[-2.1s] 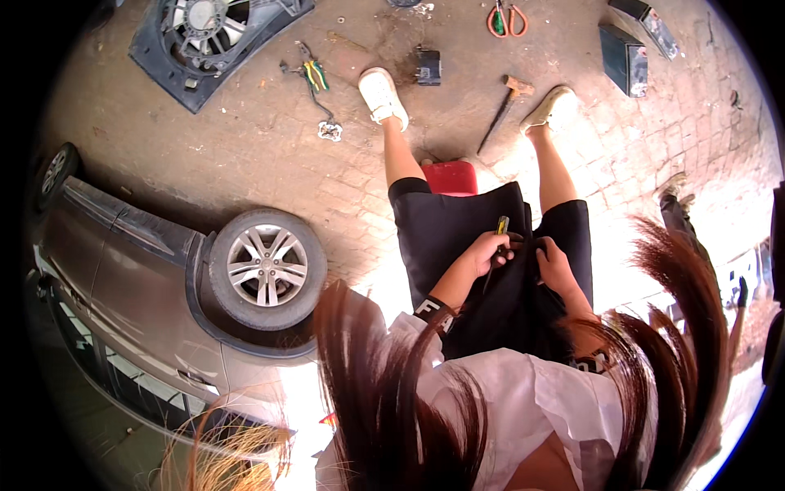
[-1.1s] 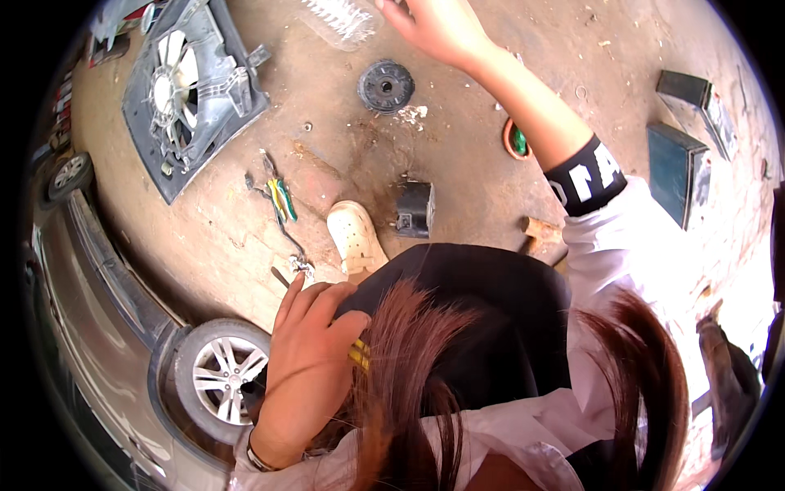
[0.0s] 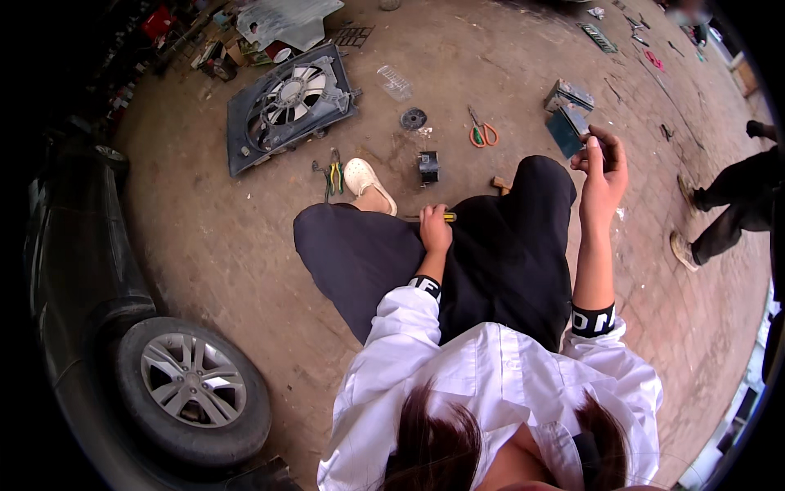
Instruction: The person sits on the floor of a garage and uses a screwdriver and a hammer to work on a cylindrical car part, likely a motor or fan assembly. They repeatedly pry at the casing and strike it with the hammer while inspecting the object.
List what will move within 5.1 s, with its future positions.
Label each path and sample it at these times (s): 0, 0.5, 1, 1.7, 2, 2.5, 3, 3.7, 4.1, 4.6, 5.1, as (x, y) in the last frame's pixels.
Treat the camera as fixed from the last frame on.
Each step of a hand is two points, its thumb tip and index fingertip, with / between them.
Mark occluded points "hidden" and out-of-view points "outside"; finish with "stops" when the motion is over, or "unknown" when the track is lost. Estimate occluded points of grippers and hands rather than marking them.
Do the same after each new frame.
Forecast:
yellow and black screwdriver: (437, 217) (434, 216) (388, 135) (359, 160) (349, 169) (489, 93) (486, 118) (473, 147) (466, 153) (462, 158) (460, 161)
left hand: (441, 218)/(445, 206) (440, 217)/(437, 209) (391, 141)/(388, 129) (388, 117)/(381, 112) (386, 161)/(377, 140) (361, 144)/(352, 133) (390, 151)/(386, 146) (428, 173)/(417, 169) (431, 164)/(424, 148) (429, 168)/(420, 154) (410, 167)/(408, 163)
right hand: (593, 137)/(591, 128) (414, 176)/(420, 164) (366, 120)/(374, 107) (365, 106)/(380, 107) (367, 138)/(377, 138) (494, 94)/(490, 100) (497, 122)/(494, 127) (483, 141)/(478, 148) (468, 152)/(470, 160) (465, 156)/(469, 166) (464, 159)/(466, 167)

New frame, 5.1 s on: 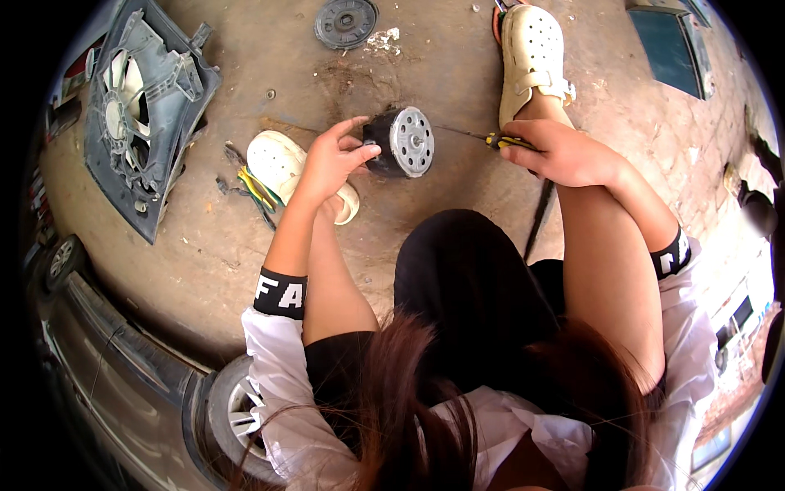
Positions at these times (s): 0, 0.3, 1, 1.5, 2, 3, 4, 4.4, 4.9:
yellow and black screwdriver: (492, 140) (483, 147) (482, 127) (484, 128) (405, 156) (386, 172) (415, 148) (450, 114) (462, 124)
black cylindrical fan motor: (399, 142) (394, 145) (384, 148) (343, 147) (337, 160) (343, 163) (376, 156) (390, 133) (398, 131)
left hand: (378, 147)/(368, 120) (368, 134)/(363, 136) (339, 126)/(349, 147) (310, 129)/(320, 150) (305, 131)/(310, 150) (312, 144)/(309, 157) (377, 173)/(364, 168) (379, 141)/(378, 140) (395, 135)/(392, 134)
right hand: (504, 151)/(503, 143) (498, 158)/(496, 152) (495, 144)/(492, 137) (499, 141)/(495, 136) (425, 174)/(434, 172) (388, 183)/(404, 189) (407, 159)/(427, 178) (448, 127)/(459, 141) (474, 137)/(465, 122)

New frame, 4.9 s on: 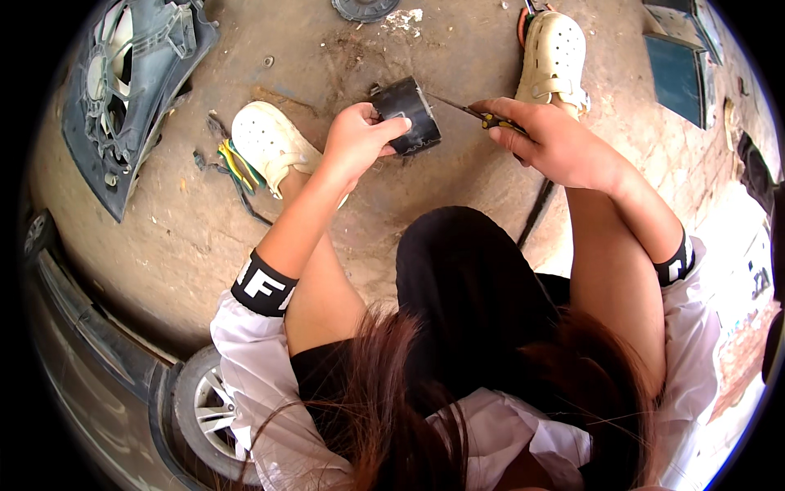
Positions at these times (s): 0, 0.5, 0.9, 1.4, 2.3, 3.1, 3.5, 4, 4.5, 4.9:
yellow and black screwdriver: (486, 118) (481, 120) (483, 115) (481, 112) (472, 96) (705, 231) (683, 237) (675, 183) (478, 116) (480, 115)
left hand: (406, 120)/(400, 120) (411, 122)/(400, 122) (410, 120)/(400, 119) (405, 117)/(397, 118) (406, 107)/(368, 96) (337, 334)/(337, 325) (335, 350)/(336, 341) (279, 331)/(281, 316) (365, 168)/(365, 152) (490, 168)/(488, 135)
right hand: (499, 132)/(487, 116) (493, 129)/(470, 108) (493, 124)/(472, 105) (492, 120)/(472, 103) (477, 106)/(475, 101) (708, 238)/(698, 216) (695, 242)/(685, 219) (683, 198)/(662, 171) (484, 129)/(483, 120) (495, 122)/(488, 111)

